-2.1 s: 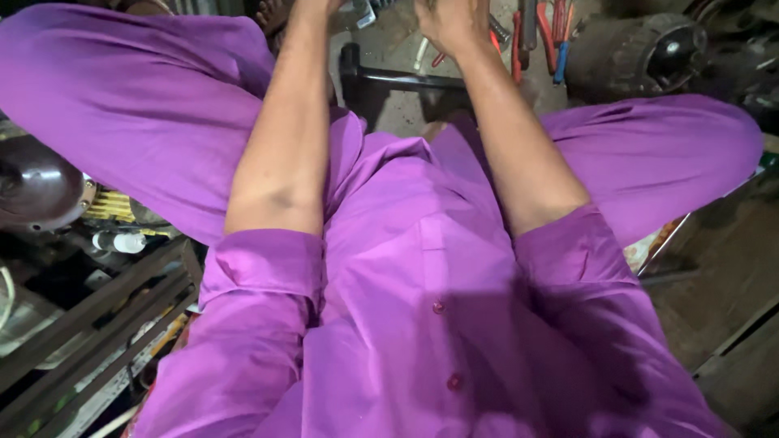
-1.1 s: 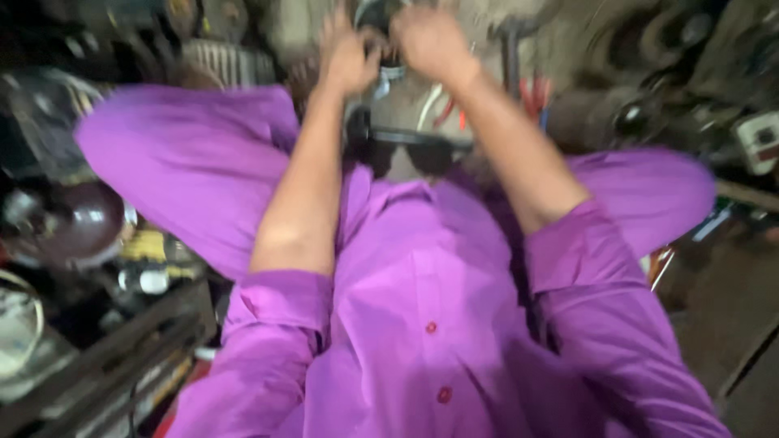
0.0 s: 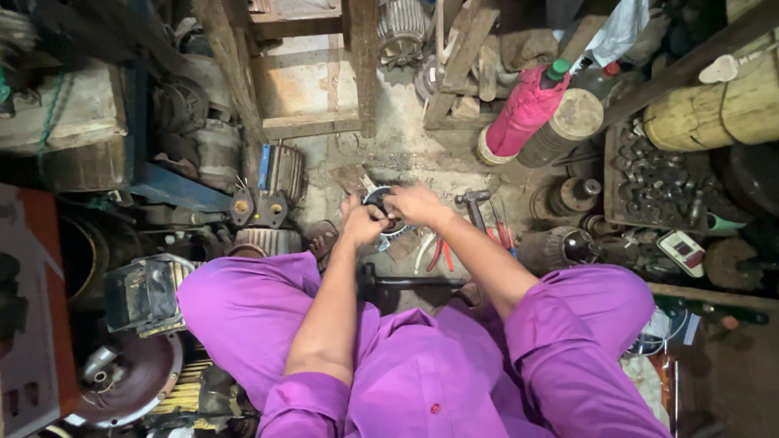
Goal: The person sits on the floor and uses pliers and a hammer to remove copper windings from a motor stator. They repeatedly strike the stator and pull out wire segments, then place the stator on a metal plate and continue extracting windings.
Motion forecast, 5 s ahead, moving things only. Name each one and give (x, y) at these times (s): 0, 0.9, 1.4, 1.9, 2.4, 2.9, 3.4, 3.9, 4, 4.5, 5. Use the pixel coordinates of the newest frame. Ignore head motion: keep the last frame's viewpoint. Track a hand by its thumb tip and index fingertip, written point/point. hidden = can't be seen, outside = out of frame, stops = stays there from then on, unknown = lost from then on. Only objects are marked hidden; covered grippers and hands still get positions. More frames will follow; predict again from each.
orange-handled cutting pliers: (446, 247) (446, 247) (446, 247) (468, 215) (460, 225) (484, 195) (527, 238) (495, 232) (494, 230) (479, 236) (465, 237)
left hand: (392, 221)/(386, 216) (391, 212)/(388, 205) (397, 215)/(390, 210) (377, 209)/(375, 207) (400, 237)/(377, 206) (399, 237)/(389, 212) (395, 239)/(390, 212) (398, 201)/(373, 191) (405, 201)/(386, 201) (400, 200)/(387, 201) (401, 209)/(387, 206)
right hand: (387, 214)/(388, 208) (406, 220)/(412, 199) (446, 236)/(456, 227) (441, 225)/(452, 217) (438, 234)/(450, 237) (494, 162)/(484, 168) (553, 211)/(536, 225) (467, 225)/(467, 217) (462, 221)/(461, 218) (447, 234)/(447, 232) (439, 239)/(437, 234)

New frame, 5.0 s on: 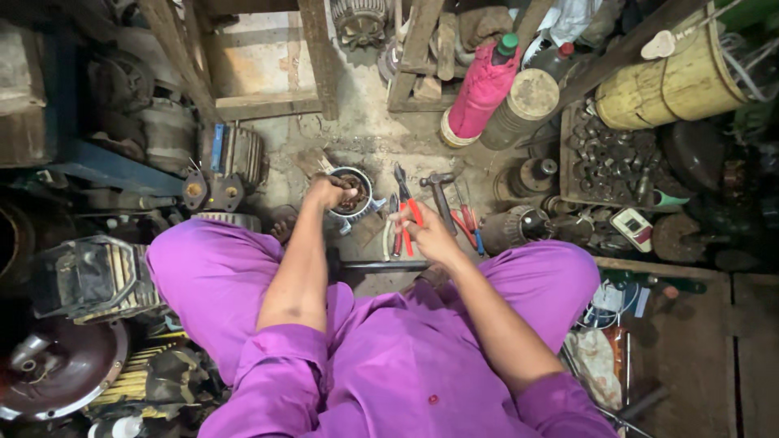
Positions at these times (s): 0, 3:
round motor stator with copper windings: (348, 191) (360, 210)
orange-handled cutting pliers: (407, 206) (379, 239)
right hand: (399, 219)/(397, 214) (362, 227)/(359, 233)

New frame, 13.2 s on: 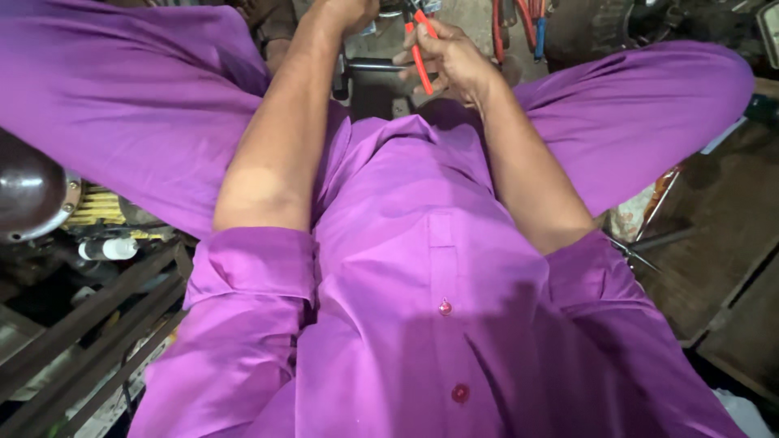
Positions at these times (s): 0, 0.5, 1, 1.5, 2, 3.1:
orange-handled cutting pliers: (419, 29) (424, 12) (410, 30) (413, 26) (411, 29) (414, 19)
right hand: (411, 16)/(398, 33) (410, 27)/(417, 13) (401, 18)/(390, 26) (394, 11)/(383, 11) (401, 20)/(388, 25) (396, 15)/(395, 34)

